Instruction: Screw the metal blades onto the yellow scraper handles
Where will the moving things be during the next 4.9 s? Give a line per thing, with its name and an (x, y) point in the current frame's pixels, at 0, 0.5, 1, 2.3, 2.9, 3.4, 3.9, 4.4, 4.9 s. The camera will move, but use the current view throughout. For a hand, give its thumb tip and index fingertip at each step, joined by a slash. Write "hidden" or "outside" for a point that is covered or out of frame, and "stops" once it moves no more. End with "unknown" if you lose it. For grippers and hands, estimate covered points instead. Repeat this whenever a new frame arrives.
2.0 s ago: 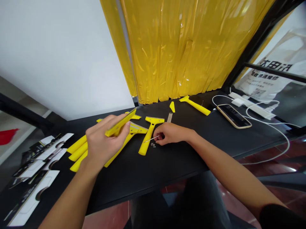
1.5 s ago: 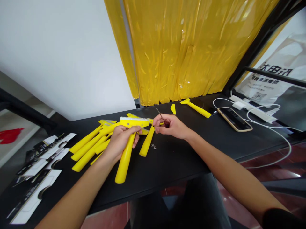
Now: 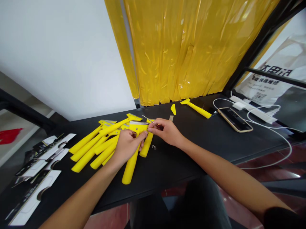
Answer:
yellow scraper with metal blade: (133, 151) (127, 144) (125, 143) (122, 141) (122, 143) (122, 145) (121, 145) (121, 143) (120, 143)
left hand: (148, 133)/(144, 142) (138, 125)/(138, 130) (135, 125)/(135, 130) (132, 125)/(128, 132) (133, 125)/(130, 136) (134, 127)/(131, 137) (135, 128)/(132, 137) (133, 125)/(129, 137) (132, 125)/(128, 137)
right hand: (148, 130)/(150, 130) (157, 123)/(149, 118) (155, 129)/(147, 124) (155, 126)/(153, 121) (157, 126)/(152, 124) (157, 126)/(152, 124) (154, 130)/(152, 127) (155, 124)/(157, 127) (155, 124)/(156, 123)

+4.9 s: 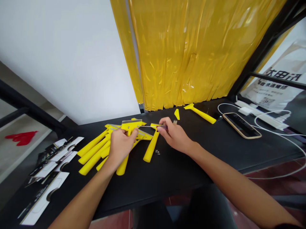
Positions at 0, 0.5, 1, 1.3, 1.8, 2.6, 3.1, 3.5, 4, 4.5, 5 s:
small screwdriver: (155, 127) (154, 128) (155, 127) (154, 127) (154, 126) (154, 126) (154, 127) (154, 127) (155, 129) (155, 131) (159, 122)
left hand: (137, 129)/(133, 141) (137, 128)/(132, 140) (137, 128)/(134, 137) (137, 127)/(133, 139) (137, 127)/(133, 139) (138, 128)/(133, 139) (137, 127)/(133, 140) (139, 129)/(135, 140) (139, 131)/(138, 142) (140, 131)/(136, 146) (135, 125)/(134, 132)
right hand: (159, 129)/(160, 127) (158, 131)/(159, 129) (159, 128)/(159, 131) (159, 128)/(158, 130) (159, 128)/(159, 130) (159, 128)/(160, 129) (158, 130)/(159, 129) (158, 130)/(159, 129) (158, 130)/(161, 137) (156, 133)/(158, 137) (166, 126)/(165, 129)

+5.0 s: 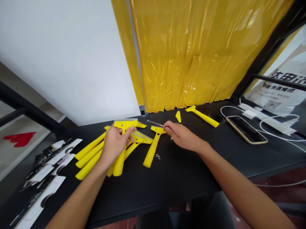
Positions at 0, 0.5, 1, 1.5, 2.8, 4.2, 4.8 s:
yellow scraper with metal blade: (122, 146) (119, 147) (115, 148) (114, 156) stops
small screwdriver: (160, 125) (175, 119) (176, 117) (181, 114) (181, 118) (168, 131) (175, 129)
yellow scraper handle: (202, 116) (202, 116) (202, 116) (202, 116) (202, 116) (148, 129) (140, 140)
yellow blade clamp plate: (178, 116) (178, 116) (178, 114) (173, 117) (161, 137) (171, 148) (171, 148)
left hand: (135, 128)/(133, 135) (130, 135)/(118, 117) (140, 132)/(139, 126) (161, 142)/(167, 142) (161, 136)/(157, 140) (152, 125)/(153, 127) (156, 130)/(155, 135)
right hand: (166, 130)/(165, 132) (174, 120)/(181, 118) (179, 118)/(180, 120) (177, 116)/(178, 121) (174, 122)/(172, 123) (163, 136)/(161, 142) (178, 133)/(172, 128)

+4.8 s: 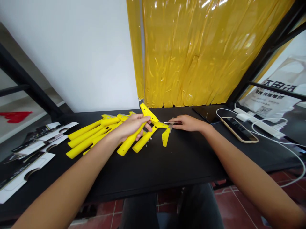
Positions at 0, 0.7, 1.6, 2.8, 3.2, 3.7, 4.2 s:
small screwdriver: (171, 123) (182, 118) (177, 106) (164, 110) (165, 127) (159, 141) (156, 138)
yellow scraper handle: (135, 132) (135, 132) (135, 137) (135, 145) (126, 138) stops
metal blade: (171, 127) (179, 125) (172, 119) (158, 127) (146, 117) (145, 117) (147, 120)
left hand: (152, 117)/(150, 123) (152, 119)/(150, 125) (155, 124)/(152, 129) (162, 129)/(155, 138) (151, 119)/(144, 128) (149, 119)/(145, 125) (152, 123)/(146, 129)
right hand: (173, 127)/(168, 123) (179, 125)/(177, 117) (171, 117)/(174, 115) (164, 111)/(165, 120) (164, 142)/(159, 124) (157, 144)/(152, 141) (154, 142)/(153, 141)

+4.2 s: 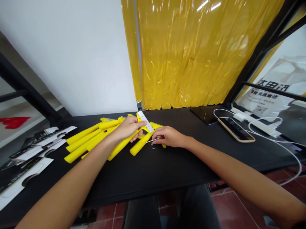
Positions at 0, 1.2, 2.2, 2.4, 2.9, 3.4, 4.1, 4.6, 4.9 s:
small screwdriver: (155, 140) (169, 113) (165, 113) (163, 116) (163, 118) (160, 123) (160, 123) (161, 134) (158, 137)
yellow scraper handle: (127, 139) (127, 140) (132, 145) (132, 145) (132, 144) (133, 144) (133, 144) (126, 139) (127, 138)
metal blade: (145, 122) (146, 122) (153, 127) (153, 126) (150, 121) (154, 124) (157, 127) (146, 118) (147, 119)
yellow blade clamp plate: (164, 142) (164, 122) (160, 121) (159, 123) (157, 126) (153, 129) (153, 128) (142, 118) (143, 119)
left hand: (150, 125)/(144, 131) (150, 124)/(145, 130) (156, 128)/(153, 136) (156, 127)/(151, 137) (152, 127)/(150, 135) (151, 128)/(150, 137) (157, 132)/(153, 136) (149, 122)/(142, 129) (149, 124)/(142, 130)
right hand: (153, 144)/(152, 143) (165, 119)/(165, 119) (158, 121)/(159, 119) (158, 123)/(159, 123) (155, 128)/(157, 124) (153, 130)/(156, 128) (154, 129)/(156, 129) (156, 138)/(153, 138) (155, 144)/(153, 144)

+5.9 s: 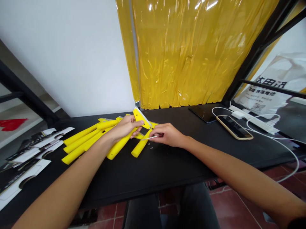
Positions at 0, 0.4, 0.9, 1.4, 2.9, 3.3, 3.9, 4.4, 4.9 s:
small screwdriver: (152, 137) (155, 128) (158, 125) (159, 124) (163, 122) (157, 136) (165, 117) (161, 121) (160, 118)
yellow scraper handle: (125, 139) (131, 143) (132, 144) (131, 145) (128, 126) (129, 130) (138, 140) stops
metal blade: (144, 118) (149, 119) (150, 119) (151, 121) (140, 108) (143, 108) (154, 116) stops
yellow blade clamp plate: (140, 118) (146, 120) (146, 120) (148, 122) (138, 112) (142, 112) (156, 124) (157, 126) (157, 126)
left hand: (147, 124)/(141, 129) (153, 127)/(148, 132) (154, 126)/(148, 132) (154, 127)/(148, 134) (140, 117)/(141, 115) (143, 115)/(139, 113) (156, 127)/(151, 124) (159, 128)/(155, 126) (158, 128)/(154, 127)
right hand: (151, 140)/(150, 139) (154, 129)/(150, 128) (152, 129)/(151, 128) (152, 130)/(153, 125) (155, 130)/(160, 132) (154, 144)/(152, 142) (156, 122)/(157, 123) (155, 124)/(158, 126) (154, 125)/(158, 125)

